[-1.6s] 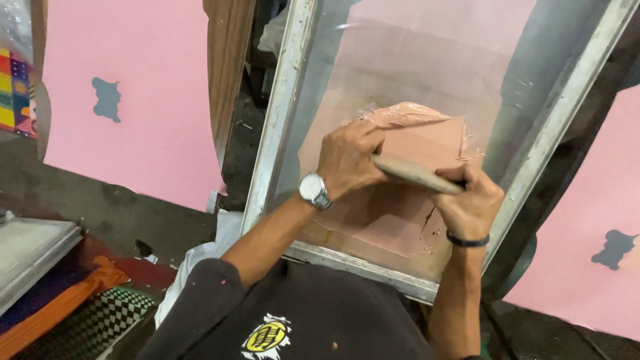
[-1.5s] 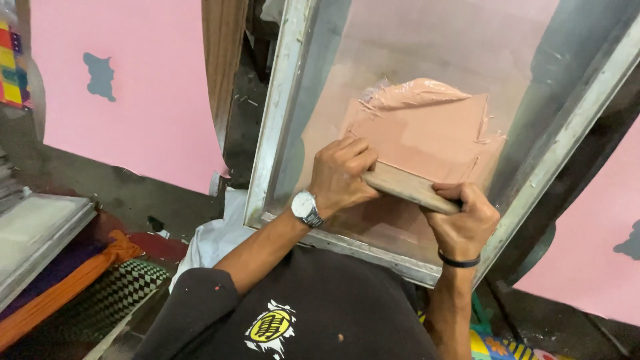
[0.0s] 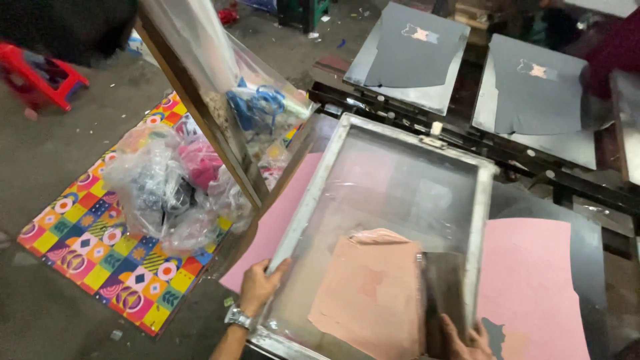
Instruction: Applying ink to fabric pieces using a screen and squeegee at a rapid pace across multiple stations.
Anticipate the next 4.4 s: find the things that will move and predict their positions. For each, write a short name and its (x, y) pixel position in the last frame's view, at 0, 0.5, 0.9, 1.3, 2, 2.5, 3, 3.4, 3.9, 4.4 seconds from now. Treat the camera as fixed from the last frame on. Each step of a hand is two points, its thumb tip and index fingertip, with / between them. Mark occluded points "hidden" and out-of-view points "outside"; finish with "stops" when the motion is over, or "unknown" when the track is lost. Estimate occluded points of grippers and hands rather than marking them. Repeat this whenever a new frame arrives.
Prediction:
wooden-handled squeegee: (443, 300) (440, 301) (403, 315) outside outside outside outside (387, 332) outside outside
metal-framed printing screen: (378, 236) (376, 239) (361, 277) stops
left hand: (291, 261)/(282, 270) (288, 257)/(284, 266) (336, 281)/(314, 246) outside outside outside outside (347, 319)/(349, 309) outside outside
right hand: (435, 317)/(462, 317) (440, 313)/(451, 322) (424, 337)/(436, 333) outside outside outside outside (407, 354)/(409, 348) outside outside

